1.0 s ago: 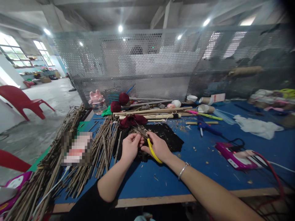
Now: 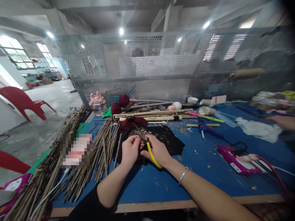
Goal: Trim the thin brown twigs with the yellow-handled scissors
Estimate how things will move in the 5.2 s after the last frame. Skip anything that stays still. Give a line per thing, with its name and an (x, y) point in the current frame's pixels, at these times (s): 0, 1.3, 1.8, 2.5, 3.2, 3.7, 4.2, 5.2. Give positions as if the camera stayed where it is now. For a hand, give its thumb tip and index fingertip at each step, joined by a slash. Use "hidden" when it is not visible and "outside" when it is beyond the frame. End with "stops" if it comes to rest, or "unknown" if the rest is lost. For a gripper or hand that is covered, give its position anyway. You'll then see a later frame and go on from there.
yellow-handled scissors: (149, 146) (163, 137) (160, 138) (168, 139) (180, 152) stops
thin brown twig: hidden hidden hidden (124, 169) (141, 175) (145, 170) (138, 164) (121, 151)
left hand: (141, 137)/(142, 138) (111, 149)/(109, 146) (107, 149)/(106, 152) (123, 181)/(121, 188) (139, 192)/(134, 199) (145, 177)/(145, 181) (132, 175)/(134, 173) (123, 158)/(119, 155)
right hand: (141, 151)/(144, 138) (155, 134)/(157, 129) (153, 136)/(156, 130) (168, 138)/(169, 133) (154, 153)/(154, 155) (146, 151)/(144, 147) (160, 151)/(154, 147) (155, 163)/(153, 164)

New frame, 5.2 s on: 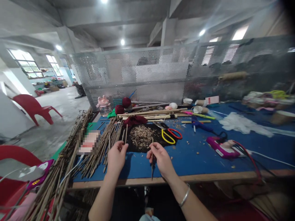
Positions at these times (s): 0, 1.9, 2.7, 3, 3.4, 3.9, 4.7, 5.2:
yellow-handled scissors: (167, 133) hidden (150, 131) (150, 132) stops
thin brown twig: (125, 140) (141, 135) (147, 141) stops
left hand: (127, 145)/(124, 144) (142, 129)/(142, 133) (148, 135)/(148, 139) stops

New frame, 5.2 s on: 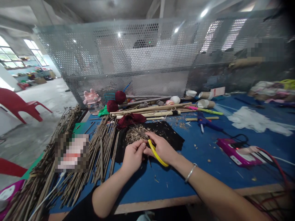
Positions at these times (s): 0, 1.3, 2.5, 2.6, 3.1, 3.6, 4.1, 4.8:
left hand: (146, 144)/(149, 143) (148, 144)/(151, 147) (146, 142)/(149, 144) (145, 142)/(149, 143) (144, 142)/(146, 149) (145, 142)/(145, 143) (147, 143)/(145, 147) (148, 144)/(147, 147)

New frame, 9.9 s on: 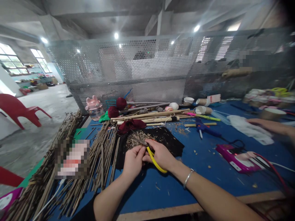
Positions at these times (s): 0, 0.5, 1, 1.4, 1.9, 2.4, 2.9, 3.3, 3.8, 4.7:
left hand: (146, 147)/(148, 153) (145, 147)/(147, 150) (146, 147)/(146, 150) (147, 148)/(148, 153) (145, 147)/(147, 149) (144, 146)/(146, 153) (145, 147)/(144, 149) stops
right hand: (142, 158)/(144, 144) (142, 157)/(144, 143) (142, 156)/(144, 143) (141, 157)/(144, 145) (142, 154)/(145, 147) (142, 159)/(143, 143) (143, 154)/(145, 143) (143, 152)/(145, 145) (144, 156)/(145, 142) (143, 153)/(144, 145)

